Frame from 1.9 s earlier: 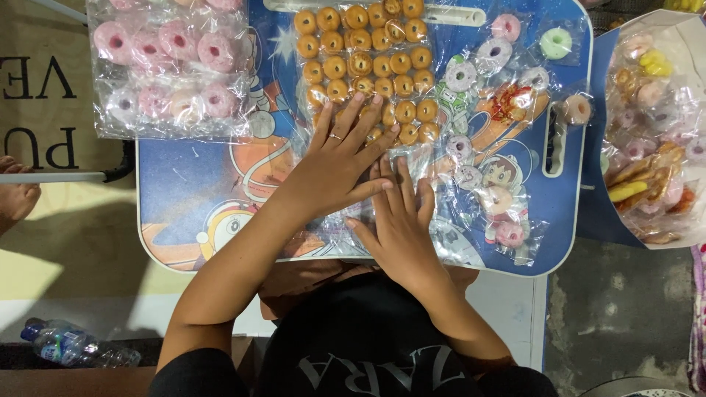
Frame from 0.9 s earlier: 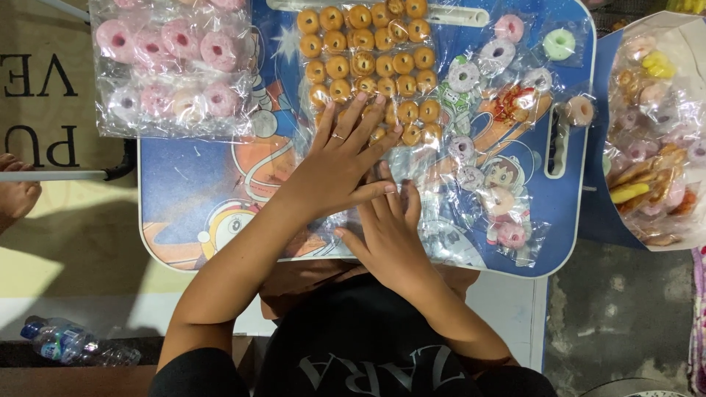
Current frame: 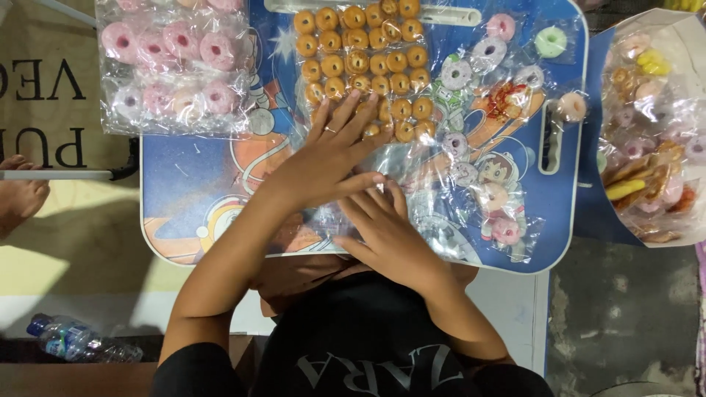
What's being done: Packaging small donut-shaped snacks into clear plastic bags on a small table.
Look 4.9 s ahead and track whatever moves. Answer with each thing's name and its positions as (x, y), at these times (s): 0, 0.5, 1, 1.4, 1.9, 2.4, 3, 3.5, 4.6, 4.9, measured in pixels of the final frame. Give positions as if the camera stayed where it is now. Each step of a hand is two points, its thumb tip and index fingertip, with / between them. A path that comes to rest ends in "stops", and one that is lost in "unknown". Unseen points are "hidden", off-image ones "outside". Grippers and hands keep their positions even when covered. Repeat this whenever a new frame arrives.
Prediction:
clear bag of brown donut snacks: (362, 73) (370, 81) (369, 81) (368, 83) (367, 84) (367, 84) (365, 85) (365, 88) stops
left hand: (388, 182)/(395, 135) (307, 183)/(328, 171) (316, 191)/(328, 185) (318, 190)/(327, 183) (314, 188)/(328, 181) (323, 180)/(326, 177) (314, 173)/(315, 173) (303, 172)/(305, 167) (310, 143)/(305, 143) (312, 141)/(307, 143)
right hand: (331, 237)/(329, 187) (463, 183)/(452, 171) (450, 178)/(443, 174) (449, 178)/(443, 175) (456, 169)/(450, 166) (456, 167)/(451, 166) (448, 175)/(444, 173) (447, 166)/(445, 168) (436, 145)/(441, 146) (435, 141)/(438, 143)

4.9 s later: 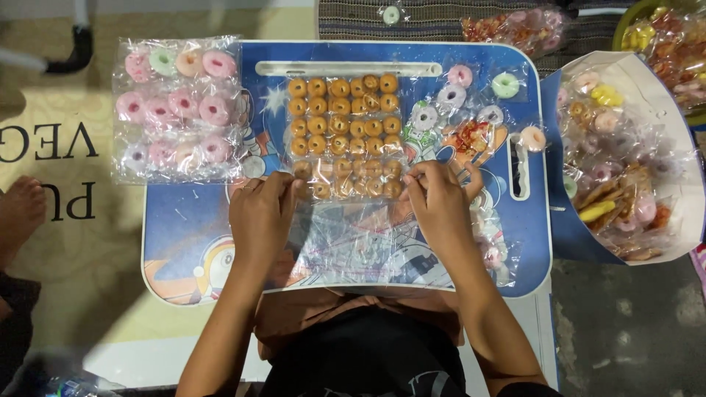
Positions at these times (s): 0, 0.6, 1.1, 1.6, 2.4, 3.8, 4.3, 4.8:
left hand: (296, 184)/(291, 186) (292, 181)/(289, 186) (293, 181)/(289, 185) (294, 181)/(288, 185) (295, 182)/(288, 185) (360, 224)/(340, 173) (348, 217)/(329, 170) (342, 212)/(329, 172)
right hand: (407, 178)/(410, 179) (404, 174)/(409, 175) (401, 175)/(409, 174) (399, 175)/(406, 175) (361, 231)/(358, 184) (352, 227)/(360, 171) (352, 220)/(368, 167) (343, 209)/(332, 168)

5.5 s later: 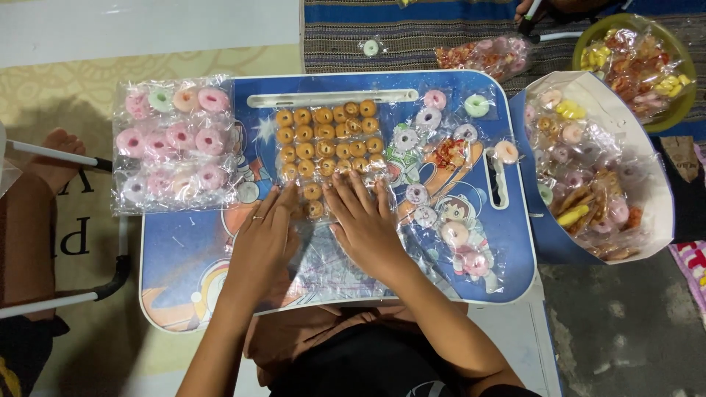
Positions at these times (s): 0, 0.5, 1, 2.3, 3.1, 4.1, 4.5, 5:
clear bag of brown donut snacks: (332, 159) (332, 160) (329, 160) (328, 152) (348, 179) (325, 183) (327, 190) (327, 189)
left hand: (292, 228)/(289, 215) (291, 228)/(288, 222) (285, 220)/(284, 218) (328, 253)/(294, 196) (333, 222)/(329, 224) (288, 233)/(241, 191) (326, 176)/(317, 140) (326, 178)/(318, 136)
right hand: (334, 225)/(325, 187) (334, 225)/(325, 187) (331, 222)/(326, 182) (363, 197)/(360, 178) (387, 199)/(370, 194) (446, 246)/(445, 199) (343, 179)/(334, 142) (342, 174)/(340, 138)

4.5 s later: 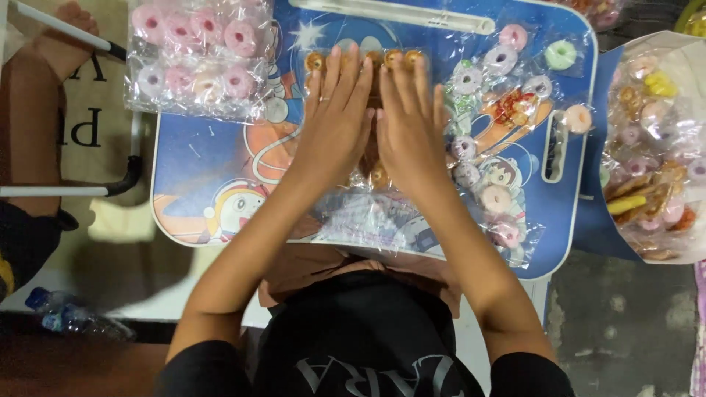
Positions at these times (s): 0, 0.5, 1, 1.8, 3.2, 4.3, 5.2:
clear bag of brown donut snacks: (366, 121) (365, 121) (364, 116) (365, 114) (370, 109) (370, 109) (378, 108)
left hand: (368, 105)/(367, 58) (366, 108)/(368, 54) (370, 119)/(372, 62) (375, 125)/(380, 68) (364, 133)/(371, 65) (322, 195)/(343, 183) (358, 177)/(349, 184)
right hand: (386, 113)/(386, 64) (386, 106)/(393, 61) (380, 111)/(391, 66) (378, 111)/(390, 69) (460, 92)/(492, 19) (423, 211)/(396, 186) (412, 179)/(408, 178)

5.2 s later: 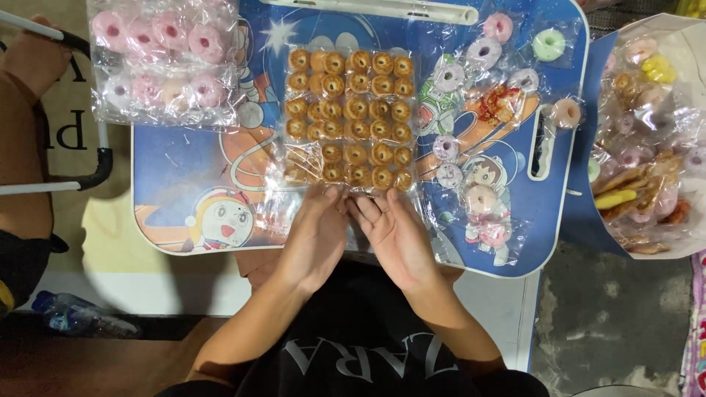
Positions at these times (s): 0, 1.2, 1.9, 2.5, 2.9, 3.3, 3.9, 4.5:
clear bag of brown donut snacks: (349, 119) (299, 109) (110, 5) (140, 22) (147, 37) (149, 36) (156, 18) (156, 18)
empty clear plastic bag: (351, 210) (351, 210) (351, 210) (351, 210) (351, 210) (351, 210) (351, 210) (348, 133)
left hand: (333, 187)/(326, 193) (278, 142)/(285, 123) outside (121, 62)/(134, 71) (132, 77)/(138, 88) (118, 72)/(137, 78) (51, 146)/(40, 147) (411, 222)/(448, 193)
right hand: (392, 185)/(386, 186) (378, 211)/(379, 170) (378, 207)/(373, 169) (378, 205)/(372, 170) (377, 206)/(373, 170) (378, 205)/(372, 168) (360, 219)/(365, 170) (325, 237)/(331, 238)

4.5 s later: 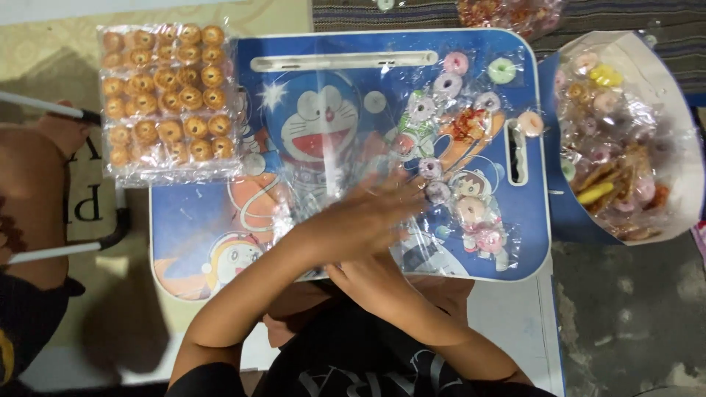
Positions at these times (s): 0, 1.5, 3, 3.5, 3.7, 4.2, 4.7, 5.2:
small packet of brown donut snacks: hidden hidden (610, 183) (625, 168) (608, 167) (585, 163) (577, 158) (641, 135)
left hand: (404, 236)/(432, 205) (333, 167)/(343, 140) (337, 201)/(339, 155) stops
right hand: (329, 263)/(336, 264) (384, 227)/(389, 189) (609, 188)/(607, 163) (647, 164)/(662, 145) (654, 156)/(666, 140) (596, 161)/(633, 146) (580, 165)/(601, 151) (627, 138)/(657, 114)

